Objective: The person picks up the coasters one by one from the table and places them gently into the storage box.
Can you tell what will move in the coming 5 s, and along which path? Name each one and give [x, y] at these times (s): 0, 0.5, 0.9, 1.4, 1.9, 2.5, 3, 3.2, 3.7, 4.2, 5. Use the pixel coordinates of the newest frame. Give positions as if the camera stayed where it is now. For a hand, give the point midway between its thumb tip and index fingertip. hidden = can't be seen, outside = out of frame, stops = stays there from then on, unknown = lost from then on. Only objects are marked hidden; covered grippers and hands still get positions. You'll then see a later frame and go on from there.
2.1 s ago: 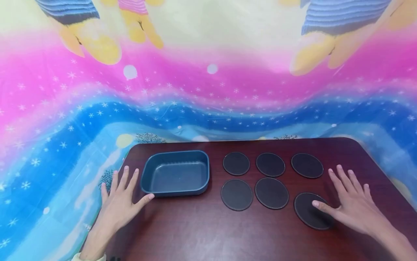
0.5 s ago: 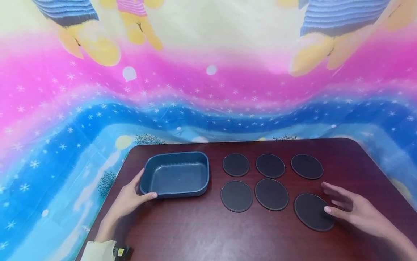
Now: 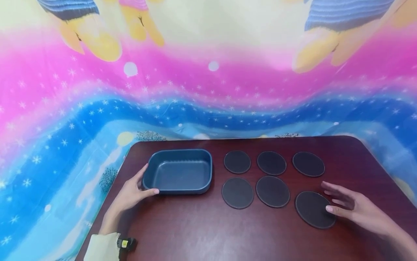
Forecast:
round black coaster: [315, 210] [315, 210] [315, 210] [317, 209] [320, 208] [305, 182] [297, 176] [294, 175] [286, 172] [279, 169] [263, 167]
right hand: [327, 194] [324, 200] [321, 206] [320, 205] [325, 200] [317, 174] [309, 169] [306, 169] [298, 165] [291, 163] [275, 161]

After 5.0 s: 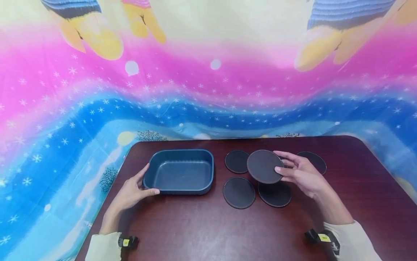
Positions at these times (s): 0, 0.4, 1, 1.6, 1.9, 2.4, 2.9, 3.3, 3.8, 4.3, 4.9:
round black coaster: [265, 167] [259, 166] [249, 166] [240, 166] [237, 166] [229, 167] [222, 167] [218, 167] [213, 166] [209, 167] [204, 168]
right hand: [277, 160] [271, 160] [260, 159] [252, 160] [248, 160] [240, 160] [234, 160] [230, 160] [225, 160] [220, 160] [213, 160]

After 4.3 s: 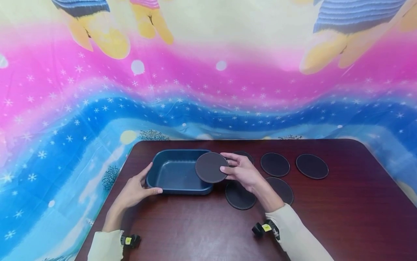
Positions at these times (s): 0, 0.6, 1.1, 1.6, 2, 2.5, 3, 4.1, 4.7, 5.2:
round black coaster: [212, 167] [206, 168] [203, 169] [200, 169] [198, 170] [196, 171] [196, 171] [196, 179] stops
right hand: [223, 161] [216, 161] [212, 161] [209, 162] [207, 162] [204, 163] [204, 164] [212, 156] [231, 154] [247, 153]

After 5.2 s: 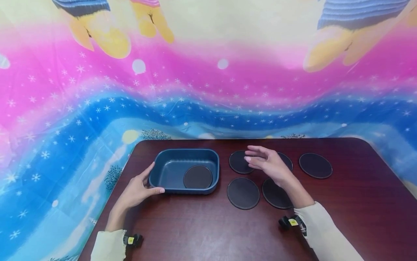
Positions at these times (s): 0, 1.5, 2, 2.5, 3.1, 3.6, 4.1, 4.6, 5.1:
right hand: [249, 152] [310, 152] [324, 152] [327, 154] [320, 162] [320, 160] [324, 160] [329, 159] [331, 160]

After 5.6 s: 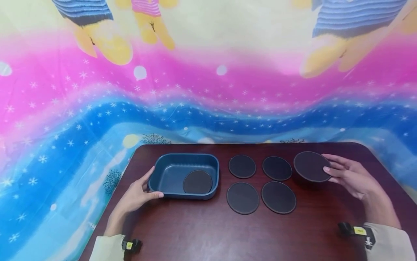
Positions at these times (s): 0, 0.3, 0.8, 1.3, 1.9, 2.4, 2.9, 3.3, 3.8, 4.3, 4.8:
round black coaster: [313, 167] [310, 167] [304, 166] [301, 167] [297, 167] [290, 168] [281, 167] [274, 168] [267, 168] [263, 168] [262, 168]
right hand: [327, 163] [325, 162] [318, 162] [314, 161] [309, 161] [302, 161] [292, 160] [286, 161] [279, 161] [274, 161] [273, 160]

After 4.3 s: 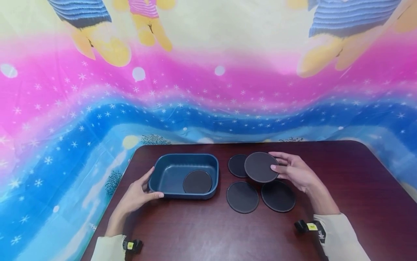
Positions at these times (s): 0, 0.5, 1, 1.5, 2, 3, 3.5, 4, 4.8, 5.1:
round black coaster: [262, 167] [261, 167] [259, 167] [249, 167] [241, 167] [225, 167] [216, 170] [211, 172] [206, 171] [203, 172]
right hand: [273, 159] [272, 159] [270, 159] [259, 159] [252, 159] [235, 159] [227, 162] [220, 164] [215, 164] [212, 164]

